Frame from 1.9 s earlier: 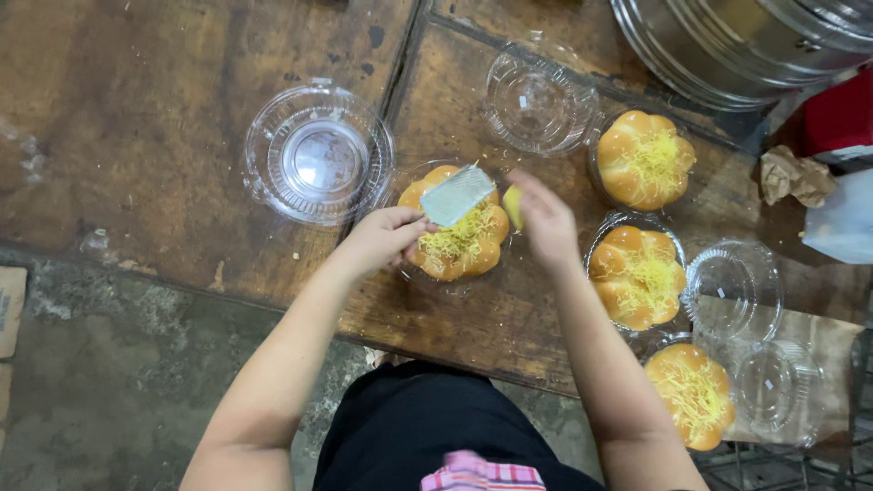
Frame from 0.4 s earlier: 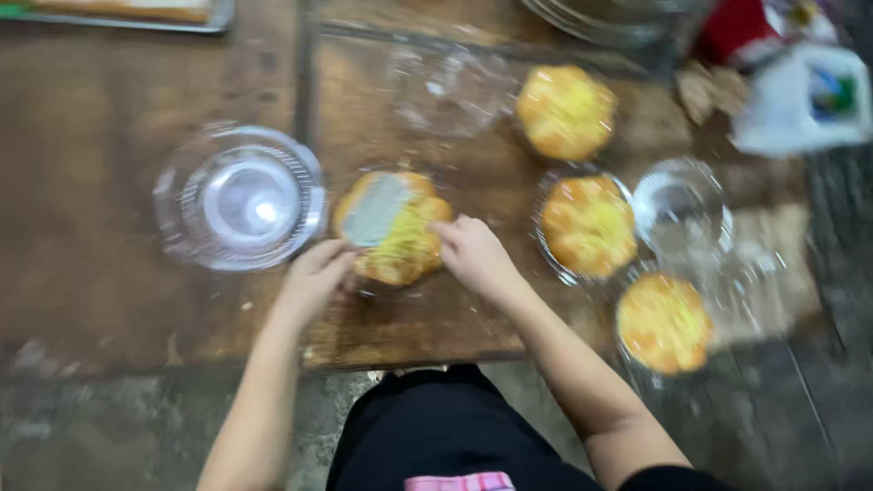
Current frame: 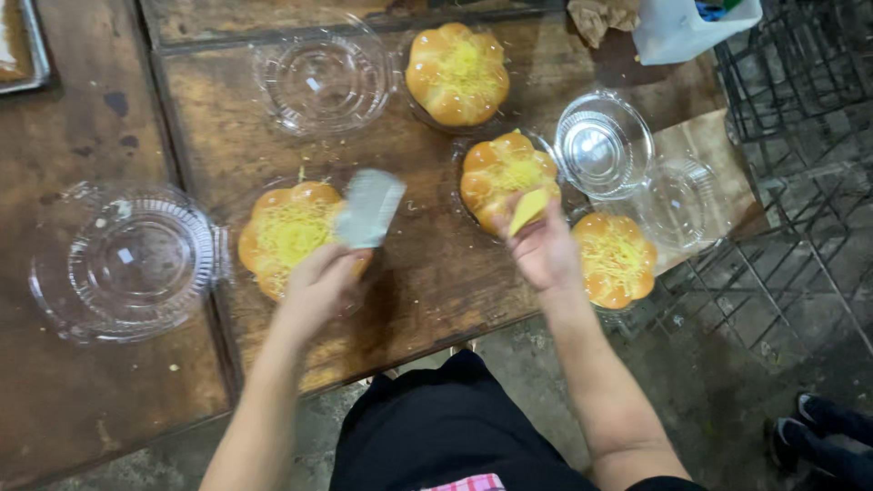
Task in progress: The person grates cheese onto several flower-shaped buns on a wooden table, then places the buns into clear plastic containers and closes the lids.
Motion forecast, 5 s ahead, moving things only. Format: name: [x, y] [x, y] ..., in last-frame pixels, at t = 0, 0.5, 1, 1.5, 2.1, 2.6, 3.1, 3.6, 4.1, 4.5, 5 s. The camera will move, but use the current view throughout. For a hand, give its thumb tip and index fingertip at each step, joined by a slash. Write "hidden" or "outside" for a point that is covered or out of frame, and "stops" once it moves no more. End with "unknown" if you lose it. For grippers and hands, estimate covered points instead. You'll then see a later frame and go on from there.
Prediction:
small metal hand grater: [368, 209] [517, 200] [518, 187] [524, 172] [533, 208] [513, 185] [485, 114] [462, 56] [429, 43] [429, 8] [459, 52]
left hand: [351, 263]/[362, 260] [511, 228]/[519, 232] [508, 225]/[514, 227] [515, 191]/[521, 194] [532, 228]/[533, 232] [513, 204]/[515, 212] [474, 139]/[477, 148] [450, 86]/[457, 95] [417, 63]/[427, 73] [417, 39]/[426, 48] [445, 71]/[454, 79]
right hand: [549, 200]/[531, 189] [526, 204]/[512, 191] [526, 204]/[510, 194] [533, 162]/[519, 155] [551, 204]/[536, 193] [551, 175]/[538, 167] [517, 95]/[507, 73] [469, 79]/[452, 64] [438, 38]/[425, 22] [439, 23]/[423, 6] [471, 41]/[454, 20]

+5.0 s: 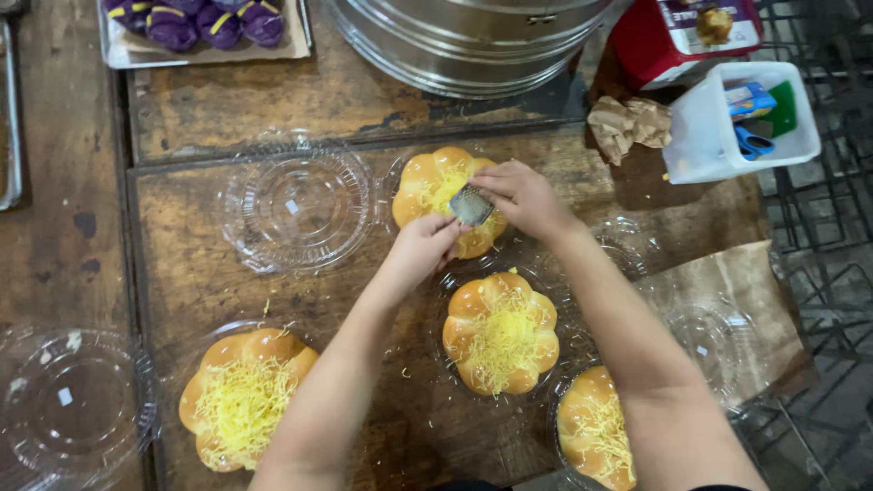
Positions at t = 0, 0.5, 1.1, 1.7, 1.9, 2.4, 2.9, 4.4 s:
small metal hand grater: [472, 205] [451, 205] [616, 399] [652, 454] [668, 458] [636, 482] [624, 429] [608, 403]
left hand: [455, 225]/[465, 232] [434, 233]/[443, 237] [583, 432]/[587, 433] [641, 478]/[636, 477] outside outside [604, 455]/[606, 456] [613, 427]/[607, 420]
right hand: [485, 199]/[466, 180] [474, 212]/[454, 193] [668, 386]/[662, 360] [669, 467]/[661, 456] [672, 480]/[657, 464] [654, 486]/[641, 469] [648, 467]/[631, 452] [649, 443]/[636, 415]

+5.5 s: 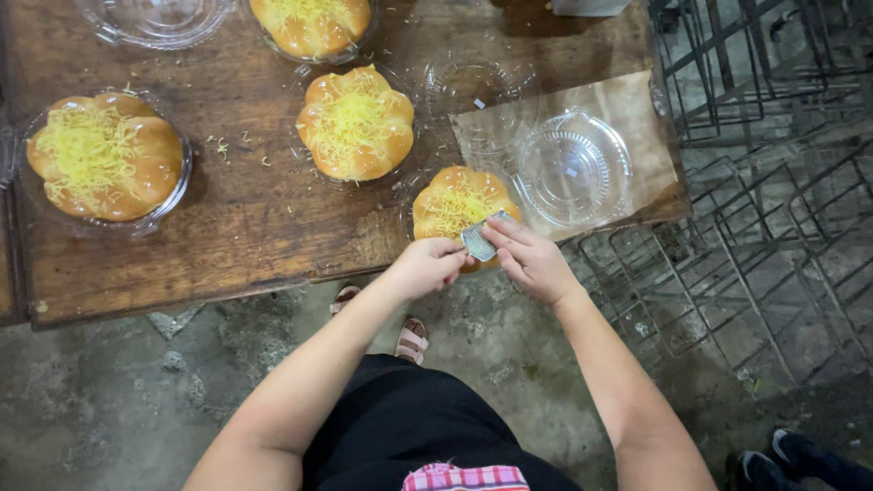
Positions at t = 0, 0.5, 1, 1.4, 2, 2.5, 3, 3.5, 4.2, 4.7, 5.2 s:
small metal hand grater: [484, 237] [464, 210] [455, 204] [455, 228] [476, 238] [491, 217] [494, 191] [499, 229] [454, 235] [467, 206] [487, 205]
small piece of yellow cheese: hidden [495, 200] [477, 216] [463, 230] hidden hidden hidden hidden hidden hidden hidden
left hand: [465, 256]/[471, 263] [438, 230]/[447, 237] [435, 222]/[443, 228] [431, 241]/[439, 250] [458, 257]/[464, 265] [478, 239]/[481, 244] [481, 210]/[483, 216] [485, 250]/[485, 259] [430, 264]/[438, 268] [450, 227]/[456, 232] [470, 228]/[475, 233]
right hand: [502, 251]/[486, 231] [493, 204]/[489, 182] [473, 212]/[448, 202] [485, 232]/[462, 220] [500, 264]/[474, 229] [518, 240]/[500, 207] [519, 221]/[503, 180] [521, 260]/[502, 222] [475, 266]/[456, 223] [500, 213]/[477, 181] [517, 222]/[501, 188]

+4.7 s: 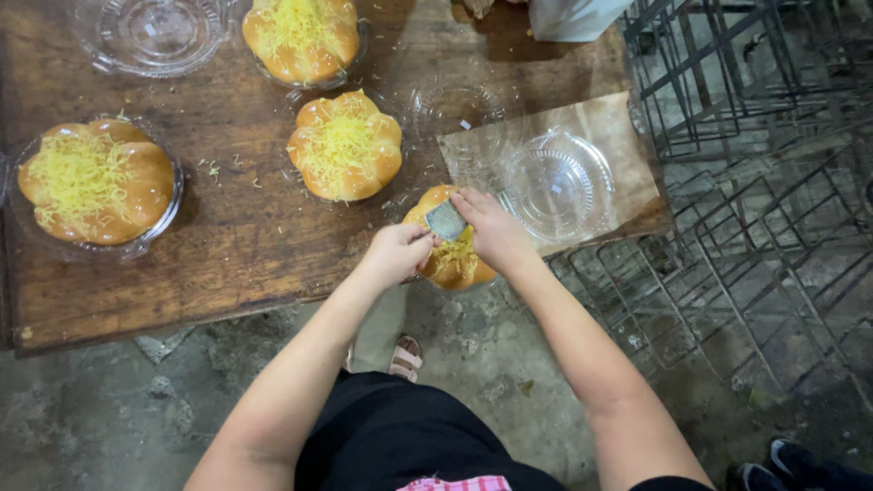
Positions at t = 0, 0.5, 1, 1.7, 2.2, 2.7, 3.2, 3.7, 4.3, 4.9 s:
small metal hand grater: [447, 218] [466, 217] [479, 234] [444, 241] [440, 229] [450, 218] [445, 210] [446, 203] [455, 201] [456, 207]
left hand: [432, 239]/[438, 244] [451, 239]/[456, 244] [468, 256]/[468, 264] [423, 269]/[431, 272] [423, 252]/[424, 260] [432, 244]/[436, 247] [423, 237]/[428, 242] [421, 233]/[429, 236] [429, 231]/[436, 234] [432, 233]/[438, 238]
right hand: [480, 224]/[456, 194] [495, 232]/[478, 200] [499, 252]/[488, 219] [465, 265]/[443, 235] [470, 250]/[448, 218] [476, 238]/[467, 197] [487, 237]/[483, 225] [490, 233]/[493, 228] [485, 241]/[476, 225] [484, 240]/[481, 231]

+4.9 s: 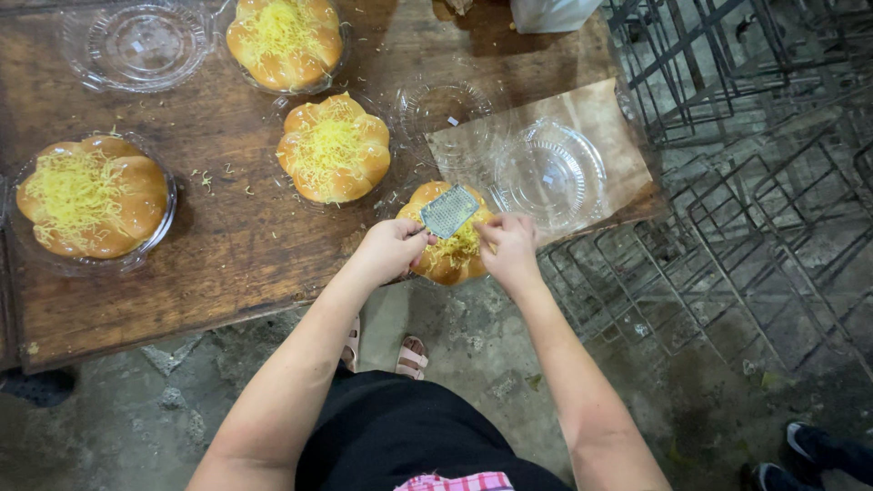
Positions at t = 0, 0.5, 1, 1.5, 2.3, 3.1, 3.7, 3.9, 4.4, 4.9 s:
left hand: [426, 238]/[433, 243] [423, 238]/[430, 241] [423, 241]/[428, 244] [442, 239]/[438, 235] [449, 243]/[443, 236] [447, 238]/[440, 236] stops
right hand: [480, 243]/[477, 234] [486, 233]/[475, 223] [484, 221]/[488, 213] [451, 244]/[460, 198] [452, 213]/[454, 188] [439, 215]/[444, 180] [433, 217]/[440, 177] [435, 218]/[441, 178] [439, 221]/[440, 202] [443, 232]/[451, 203]

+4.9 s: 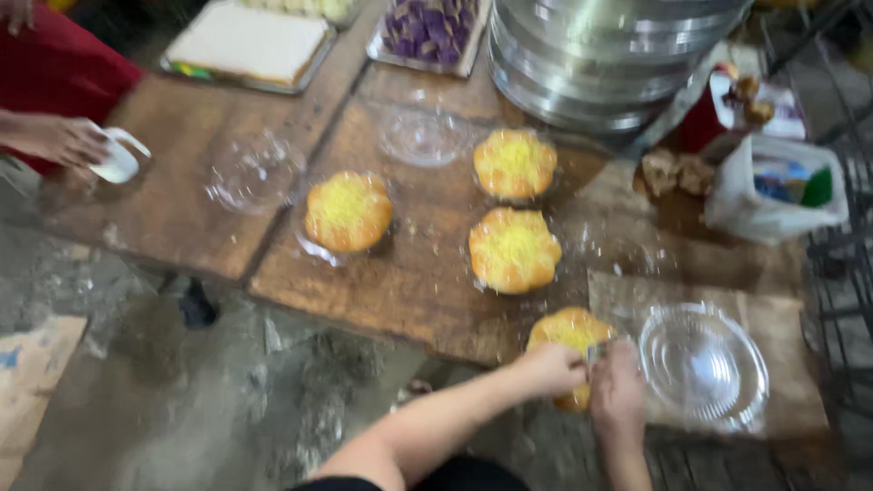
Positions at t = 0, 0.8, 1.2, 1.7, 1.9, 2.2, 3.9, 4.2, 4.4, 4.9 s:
small metal hand grater: [600, 355] [606, 361] [596, 368] [586, 326] [593, 329] [595, 331] [796, 169] [782, 171] hidden hidden
left hand: [586, 371]/[581, 369] [588, 380]/[584, 379] [573, 387]/[575, 387] [555, 364]/[540, 372] [554, 361]/[540, 369] [561, 368]/[550, 370] unknown
right hand: [593, 363]/[607, 344] [611, 379]/[636, 355] [591, 392]/[611, 362] [671, 441]/[677, 423] [669, 453]/[674, 437] [663, 454]/[651, 444] [828, 182]/[818, 189] [820, 151]/[811, 160] [784, 143]/[785, 136] [617, 264]/[611, 251]

